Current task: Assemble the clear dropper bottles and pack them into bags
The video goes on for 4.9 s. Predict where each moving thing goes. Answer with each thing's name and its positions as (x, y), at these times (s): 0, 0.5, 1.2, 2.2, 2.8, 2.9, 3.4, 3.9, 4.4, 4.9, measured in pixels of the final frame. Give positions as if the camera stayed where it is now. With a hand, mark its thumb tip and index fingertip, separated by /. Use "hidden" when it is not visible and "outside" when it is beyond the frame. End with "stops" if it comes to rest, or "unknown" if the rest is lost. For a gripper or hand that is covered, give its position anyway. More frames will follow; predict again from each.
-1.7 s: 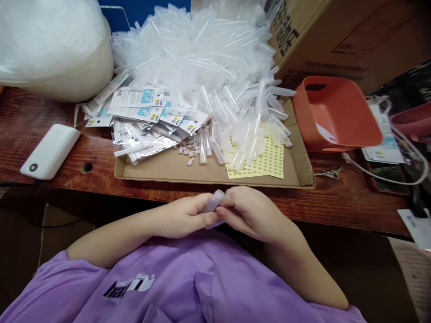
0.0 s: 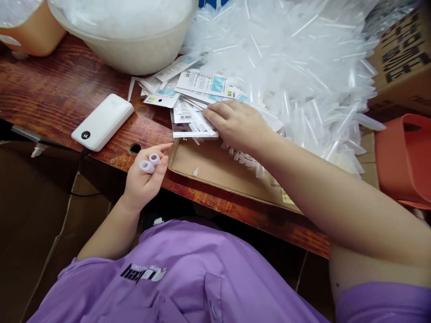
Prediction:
clear dropper bottle: (154, 160) (180, 99) (189, 166) (181, 203) (170, 191) (170, 194) (192, 201) (217, 213) (221, 212) (224, 221)
clear dropper bottle: (146, 167) (176, 105) (185, 177) (175, 204) (162, 200) (162, 204) (176, 204) (200, 214) (202, 212) (203, 222)
stack of printed packaging bags: (205, 99) (202, 85) (209, 93) (215, 84) (228, 90) stops
single printed packaging bag: hidden hidden (204, 121) (172, 120) stops
white nozzle tip: hidden hidden hidden hidden (216, 183) (216, 183) (216, 183) (225, 195) (237, 211) (239, 222)
left hand: (167, 160)/(166, 157) (189, 102)/(189, 105) (187, 165)/(190, 162) (180, 190)/(185, 192) (183, 183)/(185, 181) (181, 186)/(187, 179) (200, 210)/(200, 207) (221, 223)/(215, 231) (226, 220)/(229, 208) (227, 228)/(226, 212)
right hand: (212, 121)/(202, 113) (225, 97)/(209, 85) (235, 112)/(234, 76) (227, 103)/(225, 79) (200, 156)/(193, 151) (190, 149)/(186, 146) (213, 171)/(205, 169) (222, 186)/(218, 188) (243, 213)/(240, 211) (250, 226)/(246, 225)

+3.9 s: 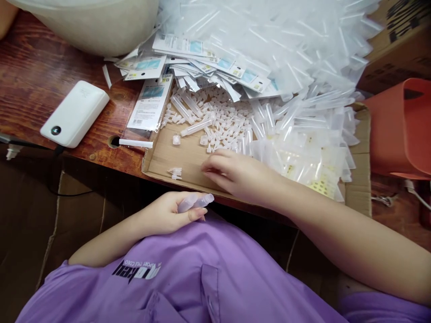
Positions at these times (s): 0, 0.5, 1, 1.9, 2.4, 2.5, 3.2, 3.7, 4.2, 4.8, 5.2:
clear dropper bottle: (203, 201) (207, 200) (211, 208) (181, 206) (178, 200) (184, 202) (209, 215) (213, 218) (204, 214) (201, 202) (220, 212)
clear dropper bottle: (189, 203) (192, 201) (195, 210) (168, 206) (167, 198) (173, 199) (199, 208) (204, 213) (194, 207) (186, 200) (210, 202)
white nozzle tip: (210, 182) (221, 197) (225, 208) (191, 204) (186, 197) (192, 200) (219, 214) (222, 218) (215, 212) (211, 194) (231, 212)
white nozzle tip: (176, 178) (176, 178) (176, 178) (176, 178) (188, 185) (191, 187) (213, 202) (217, 206) (206, 198) (195, 188) (226, 195)
clear pointed cap: (176, 171) (176, 171) (176, 171) (176, 171) (176, 164) (176, 163) (178, 161) (178, 161) (178, 161) (221, 186) (237, 213)
left hand: (207, 210)/(202, 218) (211, 207)/(217, 194) (213, 215)/(214, 199) (186, 214)/(181, 216) (182, 209)/(172, 216) (186, 211)/(174, 220) (213, 224)/(201, 226) (218, 228)/(208, 228) (212, 225)/(202, 226) (208, 215)/(208, 217) (229, 225)/(223, 215)
right hand: (208, 173)/(204, 175) (227, 199)/(225, 197) (235, 211)/(229, 211) (195, 176)/(187, 177) (180, 171)/(178, 170) (184, 170)/(184, 170) (227, 202)/(210, 205) (222, 203)/(216, 208) (199, 169)/(191, 169) (223, 190)/(223, 181) (237, 212)/(244, 223)

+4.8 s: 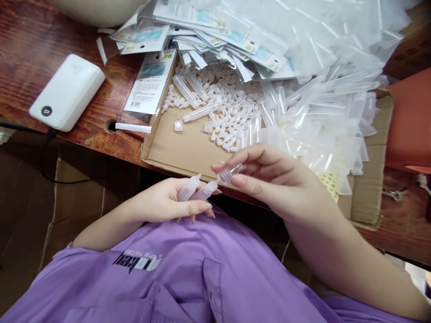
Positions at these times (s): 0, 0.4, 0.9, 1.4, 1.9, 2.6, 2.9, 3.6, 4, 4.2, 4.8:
clear dropper bottle: (204, 192) (223, 203) (224, 202) (216, 205) (206, 208) (213, 197) (233, 206) (240, 220) hidden hidden hidden
clear dropper bottle: (188, 189) (213, 192) (215, 192) (213, 196) (190, 196) (201, 190) (220, 200) (229, 214) (232, 213) (236, 214) (239, 213)
white nozzle tip: (215, 184) (235, 203) hidden hidden hidden hidden hidden hidden hidden hidden hidden
white nozzle tip: (197, 178) (232, 185) (234, 184) (231, 190) (206, 183) (215, 177) (237, 191) hidden hidden hidden hidden
clear pointed cap: (228, 173) (243, 204) (247, 205) (236, 206) (222, 208) (225, 188) (247, 201) hidden hidden hidden hidden
clear pointed cap: (178, 126) (178, 126) (178, 126) (178, 126) (178, 126) (227, 172) (252, 189) hidden hidden hidden hidden
left hand: (211, 205)/(210, 207) (233, 216)/(227, 206) (237, 214)/(227, 205) (223, 200)/(216, 197) (212, 212)/(203, 213) (225, 204)/(222, 210) (245, 221)/(235, 222) (251, 234)/(237, 228) (259, 236)/(247, 225) (261, 236)/(246, 228) (265, 237)/(247, 234)
right hand: (230, 178)/(229, 169) (242, 203)/(249, 214) (238, 211)/(231, 198) (230, 189)/(230, 204) (203, 142)/(197, 152) (227, 180)/(210, 171) (257, 196)/(236, 186) (247, 206)/(245, 206) (259, 228)/(245, 206) (259, 219)/(250, 210) (263, 218)/(252, 207)

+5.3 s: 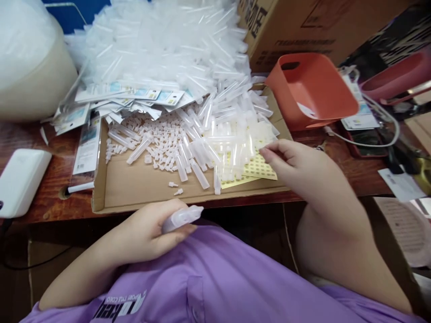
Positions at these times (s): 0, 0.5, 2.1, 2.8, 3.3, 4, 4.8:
clear dropper bottle: (189, 216) (265, 203) hidden (179, 203) (176, 198) (152, 186) (165, 182)
clear dropper bottle: (175, 221) hidden hidden (163, 206) (164, 203) (142, 190) (155, 186)
clear pointed cap: hidden (274, 211) hidden hidden (167, 172) (147, 170) (162, 165)
clear pointed cap: (195, 212) hidden hidden hidden (157, 174) (136, 173) (153, 168)
yellow sticker sheet: (255, 163) (256, 155) (236, 158) (247, 139) (226, 209) (199, 209) (196, 199)
left hand: (191, 229)/(186, 230) (255, 183)/(255, 182) (177, 160)/(196, 153) (185, 210)/(195, 202) (191, 194)/(200, 197) (174, 195)/(179, 182) (187, 186)/(192, 177)
right hand: (257, 153)/(257, 160) (283, 141)/(279, 139) (238, 179)/(241, 180) (289, 143)/(287, 144) (244, 266)/(240, 266) (217, 184)/(212, 163) (203, 184)/(193, 180)

